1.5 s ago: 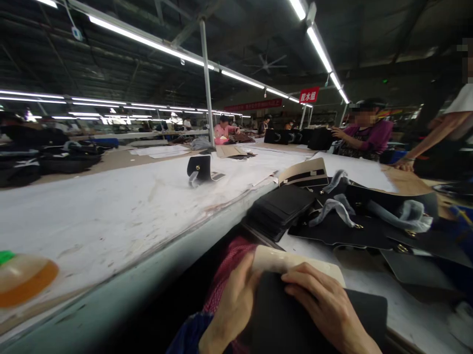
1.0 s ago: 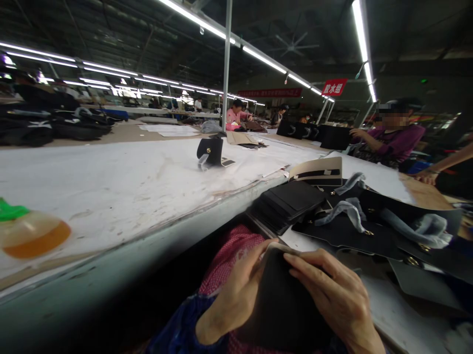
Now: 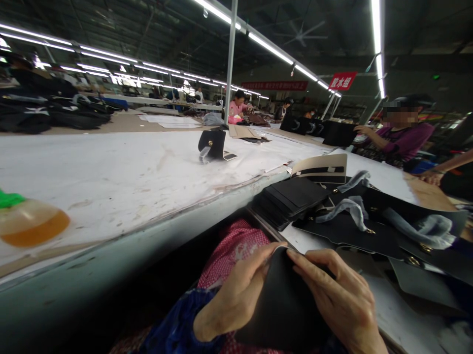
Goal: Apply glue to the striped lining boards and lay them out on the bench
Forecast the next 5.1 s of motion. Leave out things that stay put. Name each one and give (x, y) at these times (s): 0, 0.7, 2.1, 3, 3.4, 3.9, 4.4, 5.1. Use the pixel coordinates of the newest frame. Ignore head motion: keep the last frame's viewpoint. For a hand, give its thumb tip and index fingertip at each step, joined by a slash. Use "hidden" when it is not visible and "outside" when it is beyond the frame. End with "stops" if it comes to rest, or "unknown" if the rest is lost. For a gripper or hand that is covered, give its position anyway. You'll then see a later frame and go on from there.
black bag panel with beige lining and wrapped handle: (287, 301) (280, 304) (281, 306) (279, 310) (284, 309) (288, 301) (287, 302) (291, 304)
left hand: (273, 262)/(284, 239) (272, 256)/(290, 243) (274, 259)/(291, 246) (271, 259)/(278, 280) (280, 266)/(285, 271) (264, 259)/(281, 254) (261, 263)/(276, 258) (260, 261)/(273, 260)
right hand: (302, 262)/(288, 253) (299, 268)/(284, 258) (303, 271)/(285, 260) (297, 273)/(279, 260) (287, 274)/(270, 258) (311, 266)/(314, 261) (311, 262)/(310, 257) (314, 262)/(302, 258)

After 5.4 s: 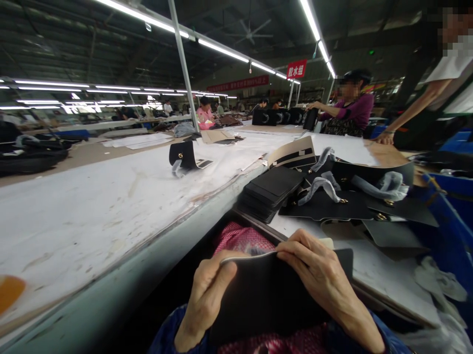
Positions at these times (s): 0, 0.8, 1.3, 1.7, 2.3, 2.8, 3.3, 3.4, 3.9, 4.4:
black bag panel with beige lining and wrapped handle: (268, 295) (278, 298) (278, 272) (290, 260) (282, 270) (290, 263) (292, 269) (293, 267) (300, 265) (298, 267)
left hand: (235, 260)/(250, 257) (253, 254)/(260, 238) (240, 252)/(243, 250) (245, 253)/(251, 253) (244, 259)/(251, 259) (252, 245)/(260, 240) (271, 248)/(275, 245) (277, 246)/(282, 243) (297, 241)/(301, 234) (284, 243)/(295, 245)
right hand: (281, 247)/(276, 253) (268, 251)/(265, 255) (328, 248)/(333, 256) (337, 230)/(345, 242) (325, 227)/(333, 232) (335, 228)/(347, 235) (334, 228)/(345, 233) (334, 228)/(345, 234) (333, 229)/(341, 238) (336, 238)/(344, 249)

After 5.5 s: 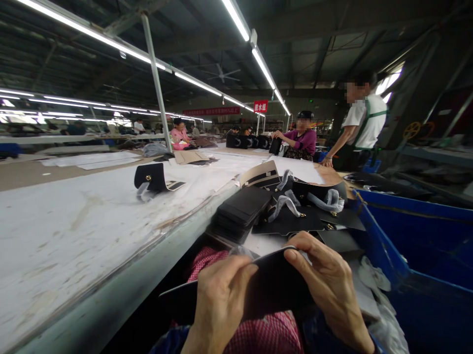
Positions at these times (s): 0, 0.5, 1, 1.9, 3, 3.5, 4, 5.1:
black bag panel with beige lining and wrapped handle: (259, 287) (281, 291) (249, 283) (240, 276) (286, 279) (470, 257) hidden hidden
plain black leather panel: (245, 205) (245, 205) (245, 205) (245, 205) (245, 205) (245, 205) (245, 205) (246, 240)
left hand: (249, 261)/(256, 269) (278, 253)/(282, 261) (255, 233)/(239, 259) (217, 231)/(223, 221) (207, 236)/(207, 233) (194, 252)/(195, 251) (192, 260)/(196, 262) (203, 262)/(210, 248)
right hand: (285, 246)/(288, 259) (293, 243)/(296, 264) (273, 247)/(258, 233) (258, 234)/(259, 243) (327, 255)/(328, 262) (360, 227)/(357, 230) (284, 209)/(280, 222) (285, 224)/(280, 229)

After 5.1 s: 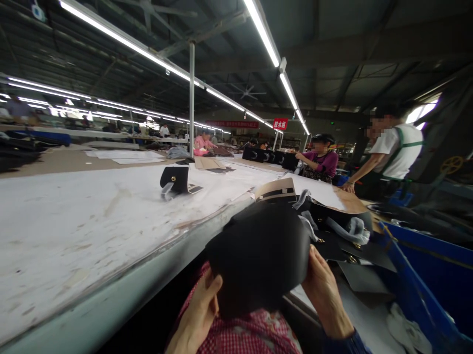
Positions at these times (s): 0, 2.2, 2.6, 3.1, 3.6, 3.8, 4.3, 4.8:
striped beige lining board with black back and handle: (176, 180) (237, 212) (234, 243) (258, 271) (256, 305) (246, 306) (244, 297) (242, 333)
plain black leather panel: (259, 256) (236, 288) (254, 293) (298, 319) (310, 326) (304, 308) (272, 341) (258, 341)
left hand: (221, 271)/(224, 257) (214, 215)/(216, 211) (216, 219)/(199, 208) (223, 249)/(226, 253) (222, 283)/(233, 279) (226, 283)/(233, 268) (233, 284)/(240, 278) (233, 294)/(242, 269)
right hand: (308, 247)/(300, 251) (265, 262)/(261, 273) (274, 267)/(279, 282) (310, 291)/(322, 308) (308, 289)/(313, 305) (312, 277)/(305, 277) (273, 291)/(272, 292) (257, 291)/(243, 283)

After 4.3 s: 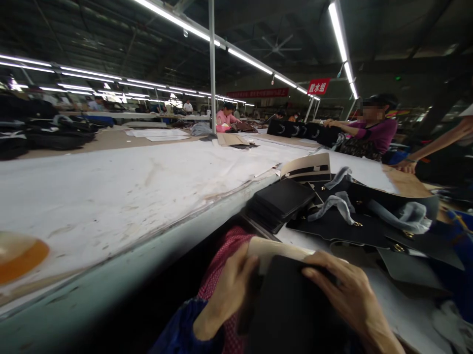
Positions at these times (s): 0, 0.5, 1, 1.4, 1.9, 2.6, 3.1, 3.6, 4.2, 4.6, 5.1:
striped beige lining board with black back and handle: (270, 265) (268, 295) (266, 295) (265, 298) (266, 304) (276, 301) (285, 304) (286, 306) (294, 309) (293, 308) (286, 285)
plain black leather panel: (294, 305) (274, 301) (271, 303) (271, 304) (273, 314) (279, 306) (287, 311) (290, 312) (296, 313) (296, 313) (285, 290)
left hand: (259, 253)/(265, 249) (260, 262)/(269, 240) (258, 266)/(268, 240) (258, 267)/(270, 240) (268, 274)/(275, 258) (256, 260)/(269, 264) (251, 264)/(260, 258) (252, 269)/(260, 265) (254, 279)/(257, 268) (252, 265)/(257, 266) (242, 242)/(240, 240)
right hand: (302, 266)/(301, 266) (284, 262)/(270, 254) (281, 261)/(265, 256) (283, 263)/(265, 254) (283, 273)/(265, 260) (286, 266)/(286, 254) (299, 260)/(301, 256) (302, 260)/(293, 254) (315, 261)/(308, 256) (311, 258)/(301, 258) (301, 245)/(292, 250)

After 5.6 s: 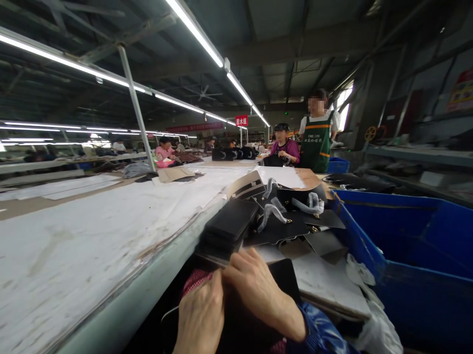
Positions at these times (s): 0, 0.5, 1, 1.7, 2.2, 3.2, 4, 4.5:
striped beige lining board with black back and handle: (240, 310) (234, 282) (231, 305) (239, 320) (245, 318) (247, 320) (251, 310) (251, 305)
plain black leather panel: (240, 315) (230, 306) (231, 311) (239, 325) (245, 323) (249, 324) (254, 312) (254, 308)
left hand: (210, 283)/(219, 271) (199, 284)/(204, 278) (199, 300)/(206, 283) (210, 306)/(219, 288) (205, 300)/(218, 291) (215, 299)/(218, 321) (241, 282)/(243, 290) (240, 279)/(247, 293)
right hand: (224, 273)/(224, 280) (267, 271)/(266, 266) (264, 259)/(265, 264) (267, 256)/(270, 259) (273, 259)/(275, 260) (277, 258)/(278, 263) (276, 258)/(282, 268) (274, 261)/(279, 271)

